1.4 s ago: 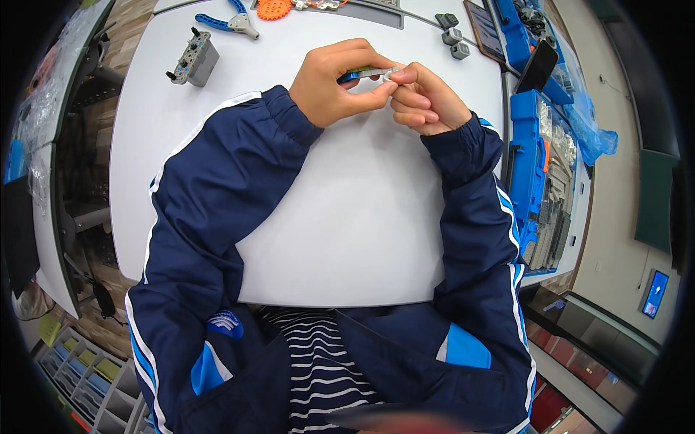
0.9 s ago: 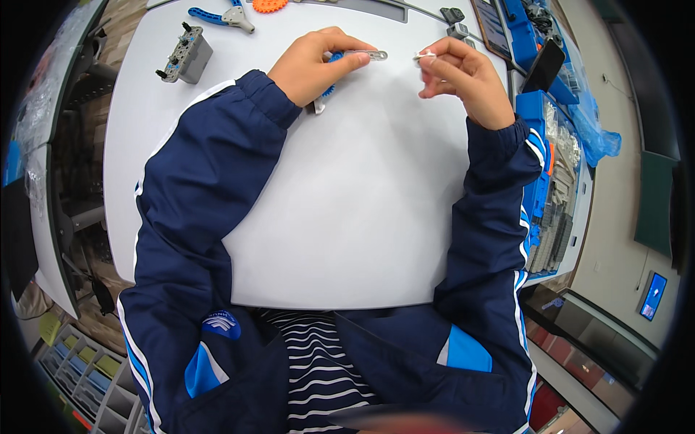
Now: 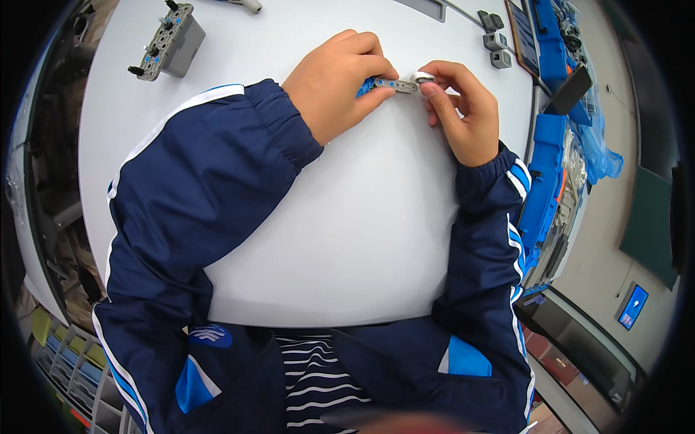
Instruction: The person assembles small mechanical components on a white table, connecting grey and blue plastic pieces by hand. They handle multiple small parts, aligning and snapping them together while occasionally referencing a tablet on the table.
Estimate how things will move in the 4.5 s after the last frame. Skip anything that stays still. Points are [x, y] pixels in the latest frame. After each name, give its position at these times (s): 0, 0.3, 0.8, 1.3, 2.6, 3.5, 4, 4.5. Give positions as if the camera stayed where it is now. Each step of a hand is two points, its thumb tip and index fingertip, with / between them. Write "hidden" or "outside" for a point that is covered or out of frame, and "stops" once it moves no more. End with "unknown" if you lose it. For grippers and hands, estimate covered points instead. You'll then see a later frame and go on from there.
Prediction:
small white connector piece: [424, 77] [416, 85] [411, 91] [416, 90] [413, 91] [408, 87] [412, 93] [414, 104]
left hand: [385, 89]/[391, 76] [388, 89]/[392, 76] [387, 90]/[392, 76] [385, 90]/[391, 74] [397, 85]/[394, 78] [389, 82]/[395, 70] [404, 104]/[407, 77] [405, 115]/[403, 86]
right hand: [422, 88]/[421, 76] [418, 94]/[419, 81] [422, 100]/[419, 87] [424, 98]/[416, 80] [425, 97]/[418, 82] [420, 94]/[412, 77] [410, 104]/[415, 73] [409, 118]/[408, 87]

